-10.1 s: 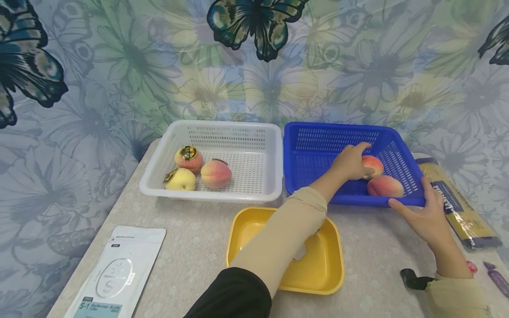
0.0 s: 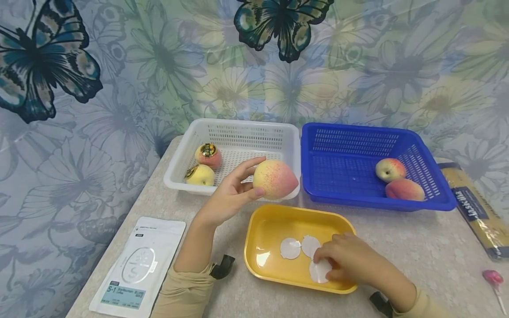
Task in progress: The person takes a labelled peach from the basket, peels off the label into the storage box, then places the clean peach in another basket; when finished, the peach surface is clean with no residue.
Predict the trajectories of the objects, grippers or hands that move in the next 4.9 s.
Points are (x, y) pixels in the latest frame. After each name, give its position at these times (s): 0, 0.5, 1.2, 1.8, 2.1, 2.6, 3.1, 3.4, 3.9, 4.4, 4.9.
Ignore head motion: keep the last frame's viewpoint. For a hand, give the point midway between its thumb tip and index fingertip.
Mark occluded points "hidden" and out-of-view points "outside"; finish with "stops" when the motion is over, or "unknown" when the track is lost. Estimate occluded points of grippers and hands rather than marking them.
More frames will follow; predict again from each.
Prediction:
pink and yellow peach: (275, 179) (277, 179) (292, 186) (335, 177) (354, 166) (370, 165) (371, 166) (370, 168) stops
left hand: (259, 175) (261, 176) (283, 185) (331, 174) (351, 163) (365, 163) stops
right hand: (316, 272) (314, 255) (397, 199) (423, 193) stops

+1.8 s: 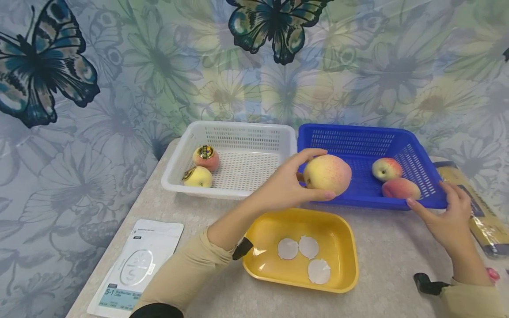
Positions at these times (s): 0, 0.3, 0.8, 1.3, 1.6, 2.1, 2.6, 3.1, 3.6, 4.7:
pink and yellow peach: (328, 176) (347, 165) (364, 164) (366, 165) (366, 167) (363, 168) (362, 168) (362, 167) hidden (346, 166)
left hand: (324, 173) (345, 162) (360, 163) (362, 164) (359, 167) (357, 168) (359, 166) (359, 166) (389, 149) (225, 168)
right hand: (418, 191) (420, 190) (418, 191) (418, 191) (417, 190) (418, 190) (418, 190) (418, 190) (418, 191) (405, 183)

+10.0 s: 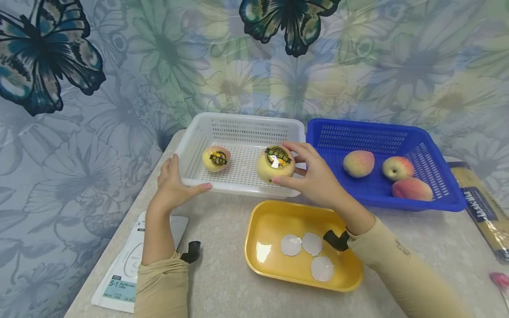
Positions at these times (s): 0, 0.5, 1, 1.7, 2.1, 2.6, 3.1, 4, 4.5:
pale yellow peach: (275, 165) (286, 170) (289, 179) (284, 186) (284, 190) (267, 176) (264, 174) (266, 174) (287, 180)
round black and gold label: (278, 157) (290, 162) (295, 169) (295, 175) (311, 172) (315, 225) (298, 266) (301, 267) (302, 268)
left hand: (185, 168) (207, 159) (271, 172) (278, 181) (276, 183) (261, 171) (256, 167) (260, 168) (280, 175)
right hand: (270, 162) (283, 166) (286, 175) (293, 184) (311, 174) (309, 226) (288, 265) (290, 262) (357, 212)

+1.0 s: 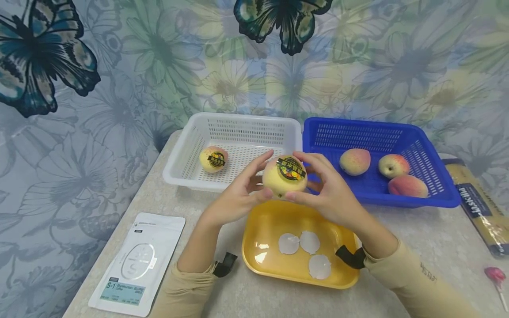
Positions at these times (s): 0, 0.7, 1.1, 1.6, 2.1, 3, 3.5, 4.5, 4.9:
pale yellow peach: (285, 178) (280, 185) (281, 188) (263, 175) (260, 173) (262, 173) (283, 179) (373, 168) (378, 173)
round black and gold label: (291, 168) (291, 173) (306, 170) (311, 224) (295, 264) (299, 265) stops
left hand: (267, 171) (274, 180) (272, 182) (257, 170) (253, 166) (256, 167) (276, 173) (371, 164) (379, 169)
right hand: (282, 174) (289, 183) (306, 172) (305, 224) (286, 264) (287, 261) (353, 209) (425, 182) (426, 183)

